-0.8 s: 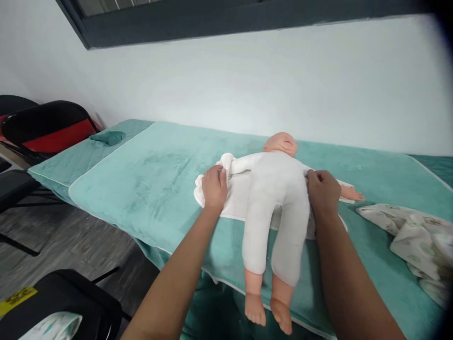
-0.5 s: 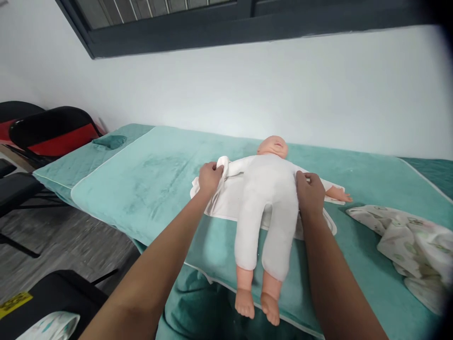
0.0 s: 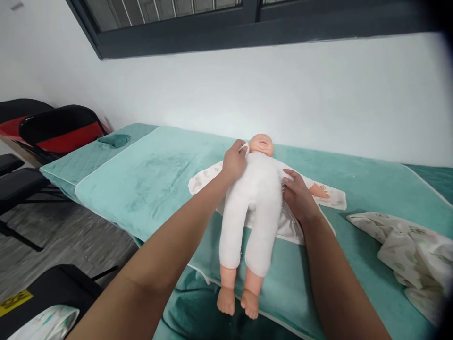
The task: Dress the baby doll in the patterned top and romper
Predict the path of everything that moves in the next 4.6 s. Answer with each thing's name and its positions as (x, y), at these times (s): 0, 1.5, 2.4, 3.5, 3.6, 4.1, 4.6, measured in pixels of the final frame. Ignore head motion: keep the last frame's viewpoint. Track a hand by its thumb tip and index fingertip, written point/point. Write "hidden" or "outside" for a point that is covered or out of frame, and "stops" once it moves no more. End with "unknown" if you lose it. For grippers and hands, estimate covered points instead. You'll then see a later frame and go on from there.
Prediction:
patterned baby top: (234, 184) (246, 189) (243, 187) (243, 190) (243, 190) (243, 187) (278, 197)
left hand: (245, 147)/(249, 147) (218, 198)/(220, 196) (184, 181)/(185, 166) (220, 224)/(224, 224) (220, 225)/(224, 224) (218, 212)/(220, 203) (275, 181)/(273, 165)
right hand: (283, 178)/(284, 171) (277, 179)/(277, 172) (276, 179)/(277, 173) (275, 179)/(274, 173) (274, 180)/(274, 173) (315, 179)/(317, 178) (317, 174)/(318, 172)

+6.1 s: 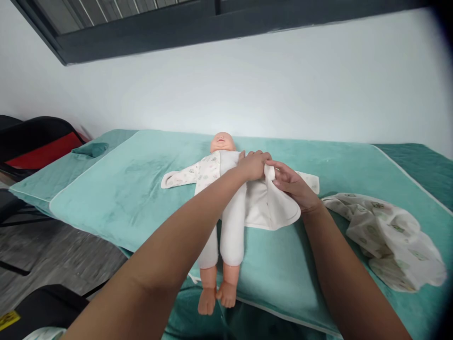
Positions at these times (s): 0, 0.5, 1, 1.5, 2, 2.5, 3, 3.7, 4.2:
baby doll: (231, 206) (225, 198) stops
patterned baby top: (255, 196) (230, 183) (228, 181) (227, 184) (230, 182) (227, 181) (229, 182) (228, 182) (221, 183)
left hand: (268, 173)/(268, 166) (220, 149)/(224, 150) (227, 174)/(222, 179) (235, 156)/(230, 159) (219, 149)/(219, 154) (198, 172)/(198, 164) (162, 181)/(166, 175) (165, 179)/(165, 176) (158, 180)/(160, 177)
right hand: (275, 181)/(267, 161) (267, 201)/(252, 181) (244, 218)/(248, 201) (249, 220)/(253, 219) (265, 185)/(266, 185) (272, 188)/(274, 176) (264, 176)/(267, 161) (258, 185)/(258, 172) (236, 212)/(232, 199)

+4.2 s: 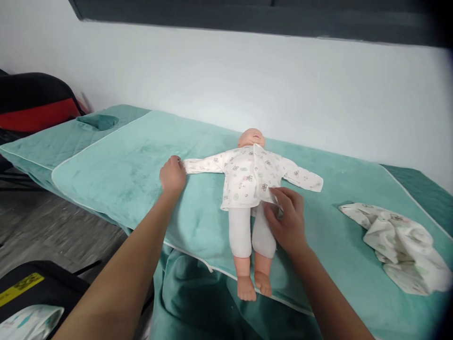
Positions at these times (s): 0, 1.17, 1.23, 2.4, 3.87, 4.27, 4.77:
baby doll: (252, 190) (252, 190) (252, 190) (256, 163) (279, 173) stops
patterned baby top: (253, 175) (256, 177) (256, 177) (255, 151) (272, 154) stops
patterned baby romper pants: (399, 242) (399, 242) (399, 242) (399, 242) hidden (252, 224) (238, 210)
left hand: (180, 163)/(180, 160) (177, 164)/(178, 161) (175, 164)/(177, 160) (242, 154)/(241, 154) unknown
right hand: (270, 205)/(271, 192) (284, 232)/(284, 224) (286, 235)/(288, 229) (280, 164)/(276, 160) outside (293, 231)/(290, 192) (294, 220)/(328, 214)

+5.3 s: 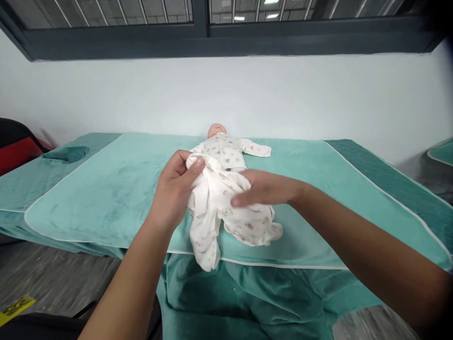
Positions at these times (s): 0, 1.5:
patterned baby romper pants: (223, 206) (237, 240)
left hand: (208, 161)/(204, 168) (243, 216)/(242, 211)
right hand: (226, 199)/(230, 196) (255, 213)/(249, 212)

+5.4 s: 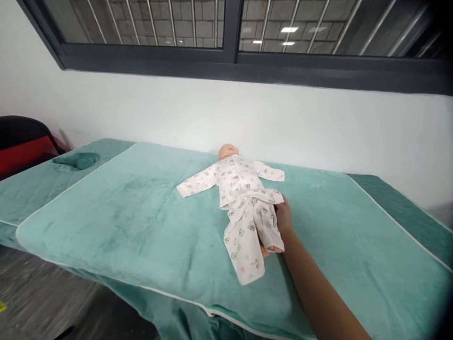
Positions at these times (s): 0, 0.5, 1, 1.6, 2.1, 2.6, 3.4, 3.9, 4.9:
right hand: (272, 200)/(271, 195) (274, 200)/(272, 194) (254, 202)/(252, 190) (247, 195)/(248, 194) (252, 196)/(252, 191) (248, 215)/(238, 198) (242, 214)/(240, 205) (253, 199)/(254, 197) (248, 209)/(249, 206)

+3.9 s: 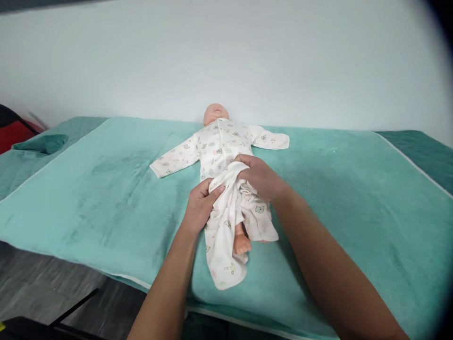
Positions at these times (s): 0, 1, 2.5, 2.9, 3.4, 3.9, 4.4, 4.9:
patterned baby romper pants: (232, 215) (234, 214) (234, 249) (234, 250) (231, 252) (238, 242) (227, 222) (227, 209)
left hand: (225, 189)/(222, 191) (221, 191)/(219, 190) (221, 267)/(225, 263) (216, 268)/(213, 249) (204, 256)/(206, 238) (214, 234)/(215, 220) (196, 192)/(200, 197) (191, 168)/(196, 177)
right hand: (235, 177)/(237, 174) (225, 192)/(228, 187) unknown

